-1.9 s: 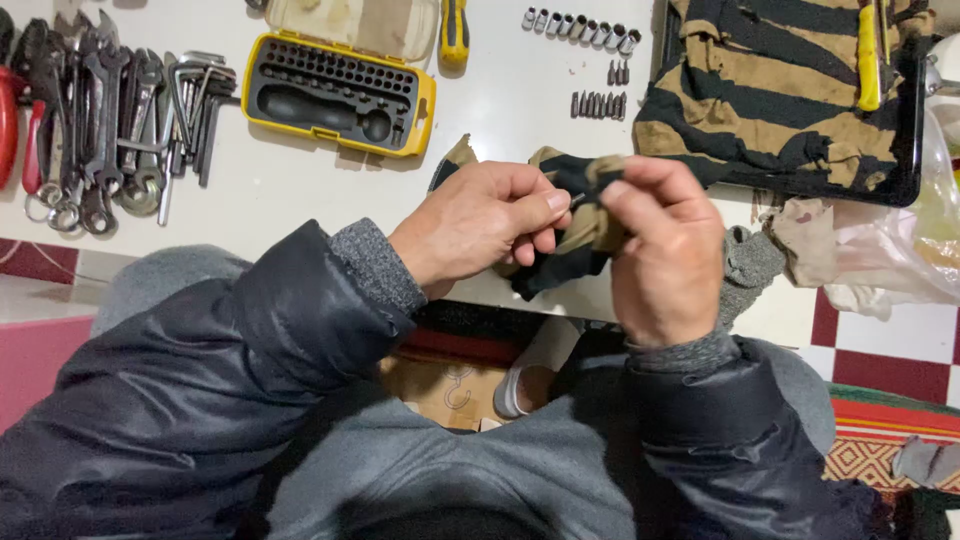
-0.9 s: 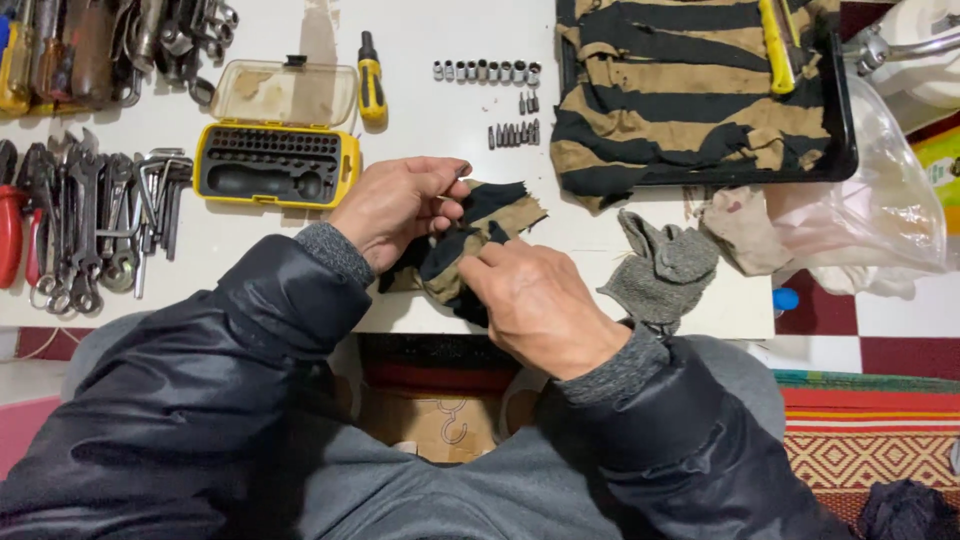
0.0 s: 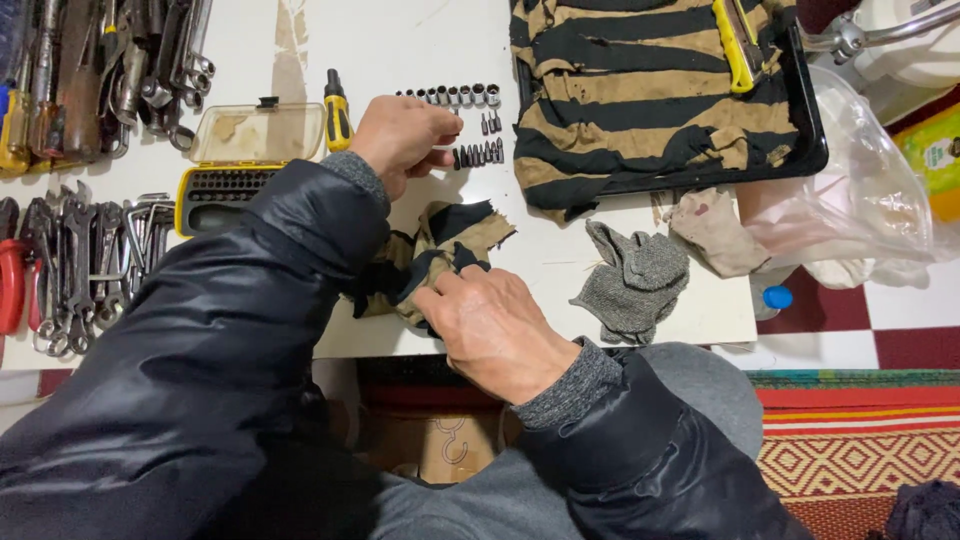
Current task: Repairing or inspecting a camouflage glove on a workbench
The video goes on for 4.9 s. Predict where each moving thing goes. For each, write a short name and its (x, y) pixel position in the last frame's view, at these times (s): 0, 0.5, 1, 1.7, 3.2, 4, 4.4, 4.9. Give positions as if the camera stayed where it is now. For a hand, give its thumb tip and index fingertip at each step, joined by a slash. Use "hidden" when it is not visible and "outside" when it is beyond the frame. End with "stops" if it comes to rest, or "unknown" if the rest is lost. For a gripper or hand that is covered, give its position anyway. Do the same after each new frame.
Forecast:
black and tan striped rag: (435, 258) (437, 248) (437, 248) (437, 248) (370, 267) (337, 277) (347, 266) (357, 269)
small metal screwdriver bit: hidden hidden hidden hidden hidden (278, 140) (399, 233) hidden
left hand: (460, 125)/(455, 128) (471, 124)/(467, 129) (464, 122)/(468, 136) (381, 120)/(377, 123) (261, 178)/(263, 176) (256, 132)/(266, 140) (395, 229)/(389, 238) (408, 255)/(405, 255)
right hand: (471, 328)/(435, 312) (443, 319)/(430, 319) (444, 324)/(428, 328) (443, 329)/(426, 328) (457, 330)/(434, 325) (420, 256)/(412, 231) (412, 246)/(413, 226) (421, 247)/(419, 226)

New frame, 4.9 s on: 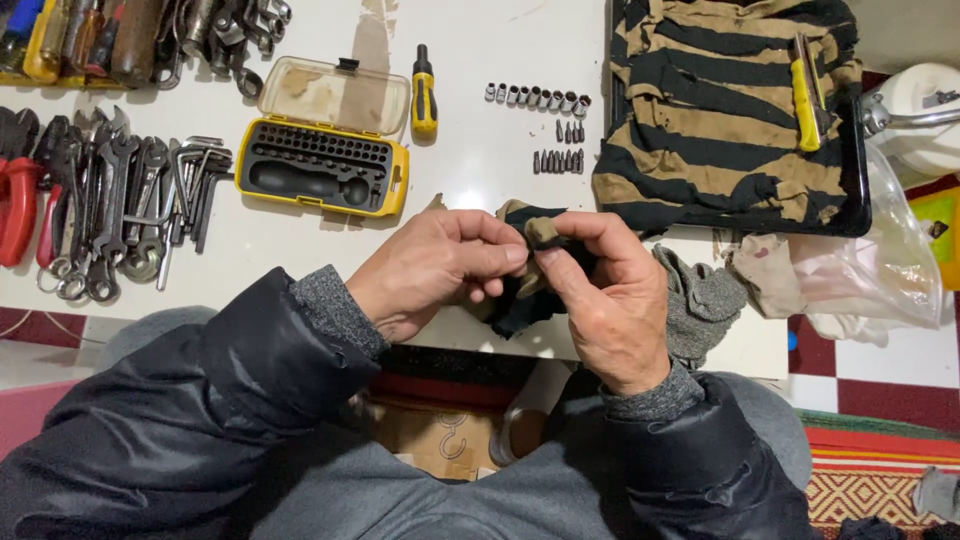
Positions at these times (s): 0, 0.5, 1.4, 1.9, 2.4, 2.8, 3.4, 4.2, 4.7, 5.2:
left hand: (523, 256)/(518, 256) (515, 254)/(531, 234) (522, 250)/(534, 239) (526, 259)/(536, 245) (521, 256)/(533, 241) (525, 259)/(536, 248) (517, 251)/(532, 228) (523, 257)/(540, 231) (525, 254)/(537, 232) (522, 269)/(536, 250)
right hand: (547, 252)/(547, 230) (539, 250)/(530, 232) (557, 247)/(554, 227) (574, 240)/(566, 224) (565, 240)/(557, 224) (568, 237)/(565, 224) (542, 259)/(574, 201) (534, 250)/(536, 224) (567, 235)/(566, 215) (551, 246)/(546, 232)

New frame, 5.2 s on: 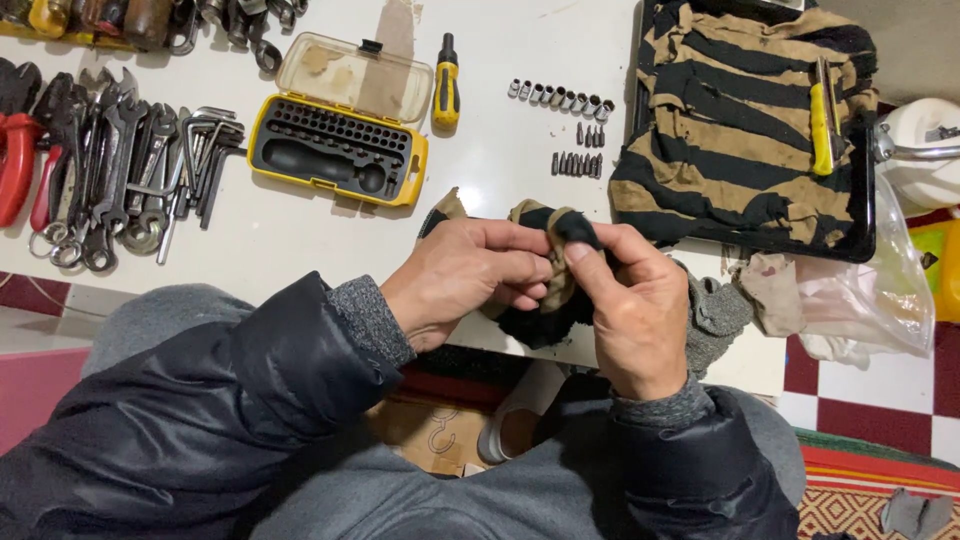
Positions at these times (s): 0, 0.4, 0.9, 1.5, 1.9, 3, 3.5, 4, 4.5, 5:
right hand: (573, 250)/(569, 235) (560, 253)/(556, 237) (567, 250)/(564, 233) (564, 248)/(565, 230) (561, 251)/(559, 237) (564, 246)/(560, 239) (578, 240)/(573, 230) (581, 240)/(579, 229) (594, 240)/(592, 229) (575, 249)/(574, 235)

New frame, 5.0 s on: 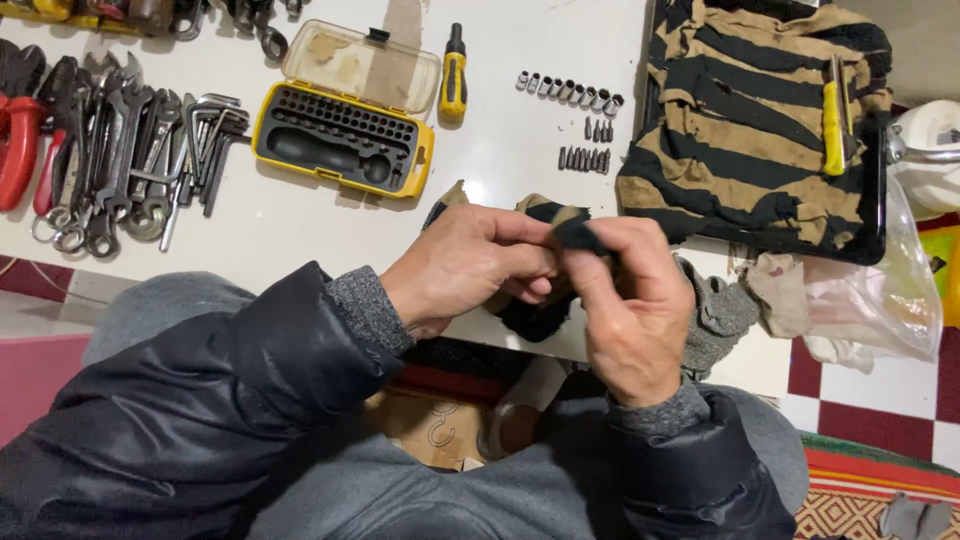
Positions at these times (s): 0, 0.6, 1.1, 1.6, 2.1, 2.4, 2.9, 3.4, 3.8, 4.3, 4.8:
right hand: (582, 243)/(582, 228) (565, 245)/(568, 228) (568, 241)/(572, 227) (570, 245)/(567, 231) (571, 243)/(572, 228) (606, 237)/(605, 216) (596, 235)/(593, 219) (586, 235)/(578, 221) (569, 244)/(565, 228) (594, 233)/(590, 218) (590, 235)/(587, 222)

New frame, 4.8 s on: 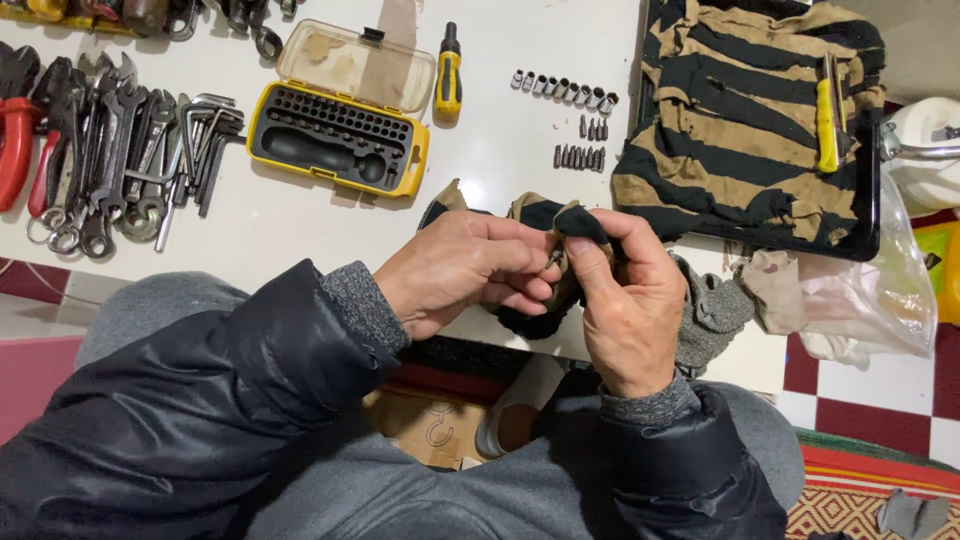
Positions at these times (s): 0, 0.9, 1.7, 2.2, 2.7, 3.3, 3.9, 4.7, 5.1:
left hand: (543, 261)/(564, 252) (543, 265)/(559, 253) (550, 264)/(559, 257) (548, 263)/(562, 254) (545, 259)/(557, 254) (545, 257)/(559, 247) (540, 244)/(555, 234) (546, 254)/(557, 247) (546, 257)/(558, 252)
right hand: (586, 234)/(583, 221) (593, 233)/(594, 214) (580, 235)/(571, 218) (588, 231)/(577, 216) (573, 245)/(564, 231) (598, 236)/(594, 220) (581, 242)/(580, 221) (587, 239)/(586, 217) (569, 241)/(566, 224)

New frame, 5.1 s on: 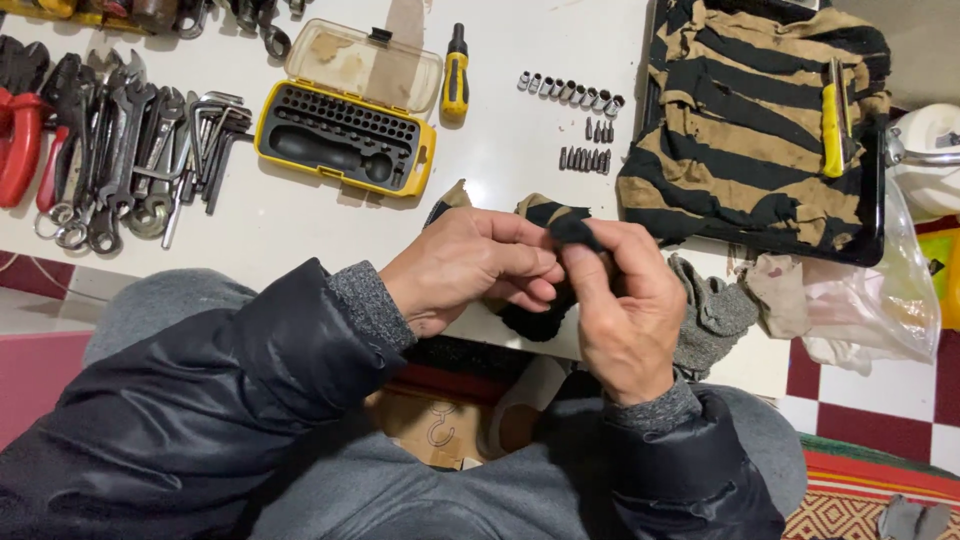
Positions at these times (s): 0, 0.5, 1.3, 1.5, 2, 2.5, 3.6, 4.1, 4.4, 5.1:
left hand: (553, 258)/(564, 253) (554, 266)/(561, 259) (545, 250)/(553, 242) (548, 252)/(550, 248) (544, 251)/(550, 249) (526, 259)/(531, 266) (536, 265)/(537, 275) (535, 246)/(541, 257) (543, 251)/(546, 258) (544, 252)/(550, 250)
right hand: (577, 242)/(574, 225) (575, 245)/(565, 229) (582, 250)/(570, 236) (583, 245)/(578, 233) (574, 259)/(567, 240) (561, 258)/(556, 243) (572, 267)/(563, 244) (576, 253)/(580, 235) (605, 239)/(610, 220) (583, 250)/(580, 236)

